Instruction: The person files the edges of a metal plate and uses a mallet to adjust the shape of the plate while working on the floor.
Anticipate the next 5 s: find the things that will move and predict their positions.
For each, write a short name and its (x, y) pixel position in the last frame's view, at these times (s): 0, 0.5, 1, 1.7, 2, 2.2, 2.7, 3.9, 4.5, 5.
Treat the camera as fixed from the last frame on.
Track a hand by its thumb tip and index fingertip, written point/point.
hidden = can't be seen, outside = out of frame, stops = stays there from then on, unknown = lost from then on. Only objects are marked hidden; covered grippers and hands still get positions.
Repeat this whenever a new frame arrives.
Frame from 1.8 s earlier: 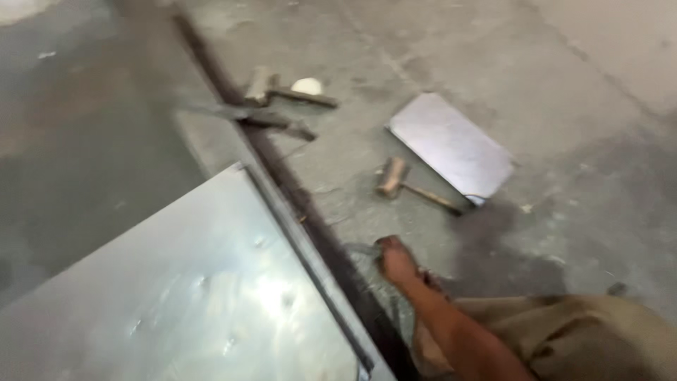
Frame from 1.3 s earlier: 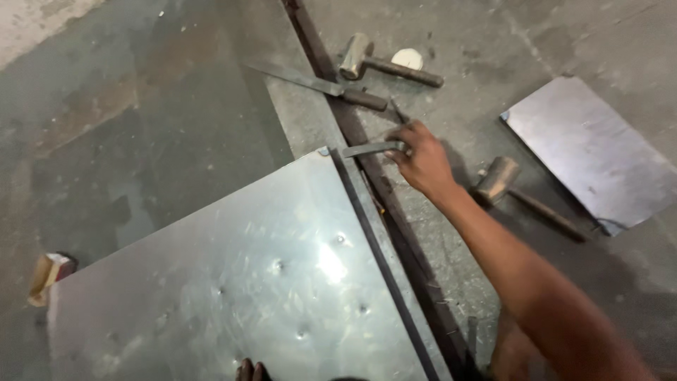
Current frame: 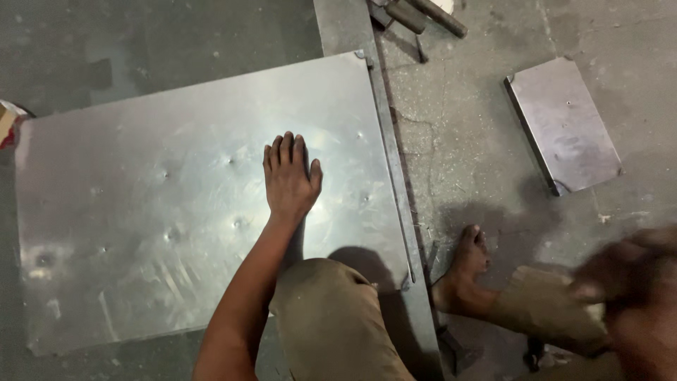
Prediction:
large dimpled metal plate: (206, 201) (206, 201) (206, 201) (206, 201) (206, 201) (206, 201) (212, 192) outside (119, 166) (230, 188)
brown wooden mallet: (513, 170) (634, 181) (618, 108) (486, 72) (523, 85) (440, 153) (472, 198) hidden (487, 199) (487, 199)
left hand: (316, 161)/(297, 137) (319, 160)/(304, 133) (319, 161)/(312, 132) (320, 159)/(310, 131) (320, 159)/(310, 130) (320, 155)/(309, 126) (212, 294)/(207, 302) unknown
right hand: (586, 254)/(584, 241) (531, 266)/(541, 248) (526, 229)/(529, 226) (433, 143)/(444, 127) (454, 185)/(458, 186) (440, 210)/(460, 191) (456, 192)/(468, 178) (300, 6)/outside (400, 162)/(388, 161) (421, 198)/(412, 201)

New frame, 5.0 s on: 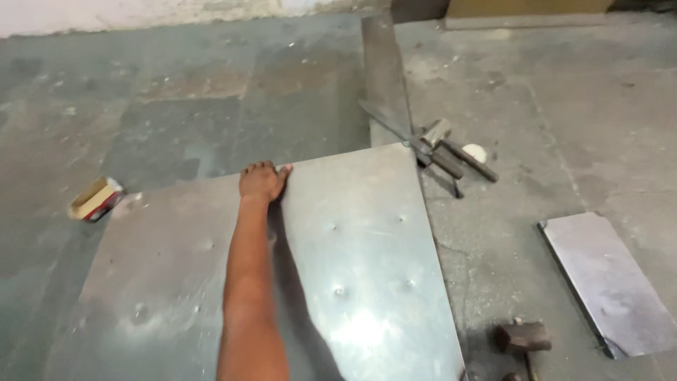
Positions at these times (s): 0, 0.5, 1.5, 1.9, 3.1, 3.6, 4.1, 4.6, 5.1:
large dimpled metal plate: (264, 286) (254, 275) (236, 280) (238, 276) (272, 287) (255, 293) stops
brown wooden mallet: (525, 345) (525, 345) (525, 345) (525, 345) (521, 352) (589, 337) outside (576, 279) (502, 249)
left hand: (296, 165)/(273, 161) (250, 377)/(254, 320) (141, 364)/(185, 297) (131, 365)/(178, 300) outside/(294, 346) (389, 293)/(365, 259) stops
right hand: (451, 330)/(440, 330) (444, 342)/(441, 332) (432, 305)/(405, 299) (408, 313)/(391, 316) (520, 376)/(538, 378) outside outside (545, 357)/(541, 365) (488, 326)/(497, 321)

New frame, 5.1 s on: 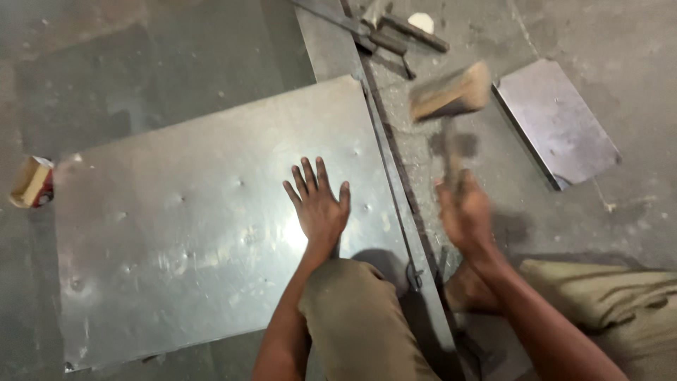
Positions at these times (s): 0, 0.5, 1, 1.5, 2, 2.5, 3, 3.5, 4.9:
large dimpled metal plate: (222, 220) (222, 220) (232, 214) (236, 216) (222, 227) (182, 204) (218, 234) (228, 203) (215, 213)
brown wooden mallet: (449, 111) (467, 165) (494, 204) (494, 201) (494, 201) (494, 201) (494, 201) (494, 201) (430, 250)
small bent metal bar: (370, 100) (370, 100) (370, 100) (370, 100) (370, 100) (370, 100) (359, 95) (447, 135) (447, 135)
small straight metal bar: (412, 304) (412, 304) (412, 304) (412, 304) (412, 304) (386, 253) (429, 184) (460, 133) (460, 133)
left hand: (346, 183)/(316, 159) (345, 178)/(315, 153) (324, 315)/(307, 276) (278, 311)/(257, 279) (215, 304)/(206, 260) (139, 308)/(154, 233) (210, 342)/(204, 284) (262, 306)/(259, 270) (304, 221)/(265, 214)
right hand: (440, 185)/(449, 180) (466, 218)/(482, 216) (473, 219)/(478, 199) (386, 223)/(394, 203) (399, 222)/(397, 203) (388, 242)/(377, 229) (353, 101)/(341, 85) (492, 190)/(511, 177) (455, 285)/(463, 263)

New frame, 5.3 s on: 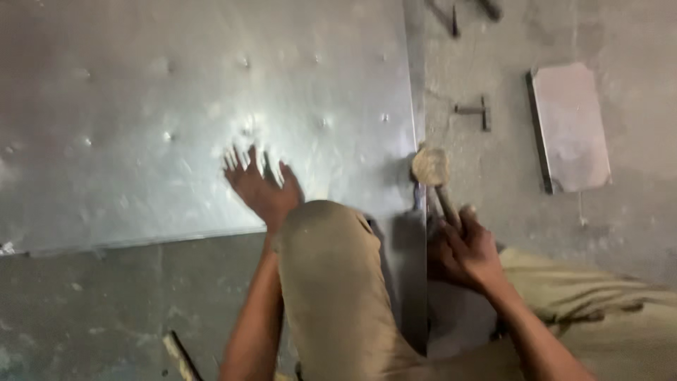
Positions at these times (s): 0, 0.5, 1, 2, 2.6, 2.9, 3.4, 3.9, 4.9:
large dimpled metal plate: (201, 101) (212, 111) (226, 121) stops
brown wooden mallet: (436, 182) (424, 116) outside (459, 89) stops
long flat file with handle: outside outside outside outside (439, 21) (427, 32) (446, 24) (446, 12) (445, 8)
left hand: (280, 170)/(244, 156) (211, 205)/(217, 220) (276, 107)/(263, 107) (365, 66)/(338, 45) (361, 75)/(338, 52) (384, 26)/(364, 0) (425, 22)/outside (430, 13)/outside (439, 10)/outside
right hand: (437, 221)/(441, 216) (400, 161)/(418, 162) (447, 63)/(456, 65) (449, 12)/(463, 7) (438, 105)/(446, 82) (427, 108)/(432, 81) (446, 115)/(443, 89) (443, 120)/(445, 90) (445, 111)/(443, 90)

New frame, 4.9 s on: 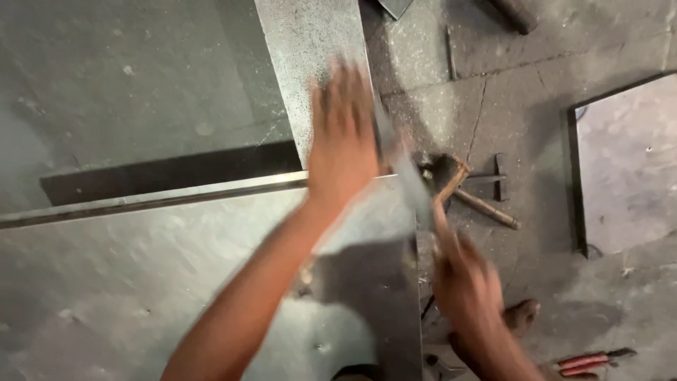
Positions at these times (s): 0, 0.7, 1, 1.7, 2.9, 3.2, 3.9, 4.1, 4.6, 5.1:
large dimpled metal plate: (185, 323) (185, 323) (185, 323) (185, 323) (193, 316) (197, 315) (188, 328) (201, 320) (207, 305) (207, 305)
long flat file with handle: (413, 182) (409, 175) (415, 180) (457, 124) (431, 309) (418, 208) (414, 188) (469, 275) (456, 144) (464, 331)
left hand: (414, 126)/(361, 60) (399, 120)/(355, 67) (409, 125)/(358, 62) (319, 82)/(269, 42) (274, 166)/(275, 179) (274, 168)/(273, 182) (269, 162)/(268, 177) (271, 150)/(271, 166) (237, 169)/(216, 154) (121, 262)/(96, 261)
right hand: (439, 243)/(435, 207) (422, 232)/(430, 197) (434, 238)/(436, 197) (446, 202)/(471, 154) (426, 368)/(434, 290) (403, 288)/(420, 233) (404, 270)/(416, 215) (449, 312)/(440, 250) (474, 186)/(468, 137) (635, 291)/(556, 194)

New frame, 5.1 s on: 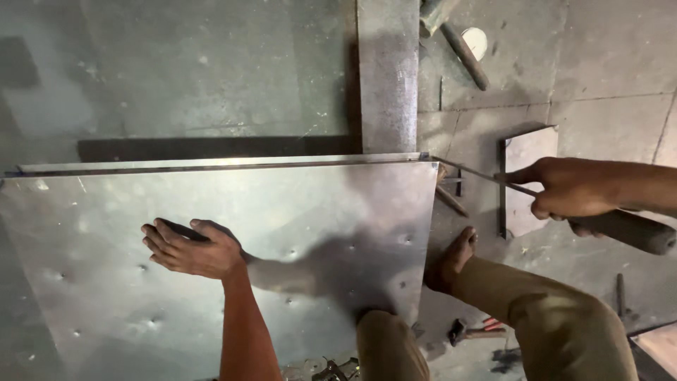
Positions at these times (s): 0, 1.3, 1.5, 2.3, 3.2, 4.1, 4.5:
long flat file with handle: (524, 190) (435, 167) (437, 217) (420, 148) (469, 190) (370, 331) (368, 331)
left hand: (191, 220)/(157, 220) (193, 222)/(164, 223) (189, 221)/(158, 223) (303, 187)/(279, 167) (305, 182)/(284, 159) (421, 336)/(435, 328) (410, 329)/(434, 307)
right hand: (550, 213)/(511, 178) (428, 208)/(432, 183) (439, 240)/(439, 192) (392, 204)/(415, 172) (453, 201)/(464, 184) (330, 334)/(348, 336) (328, 339)/(340, 337)

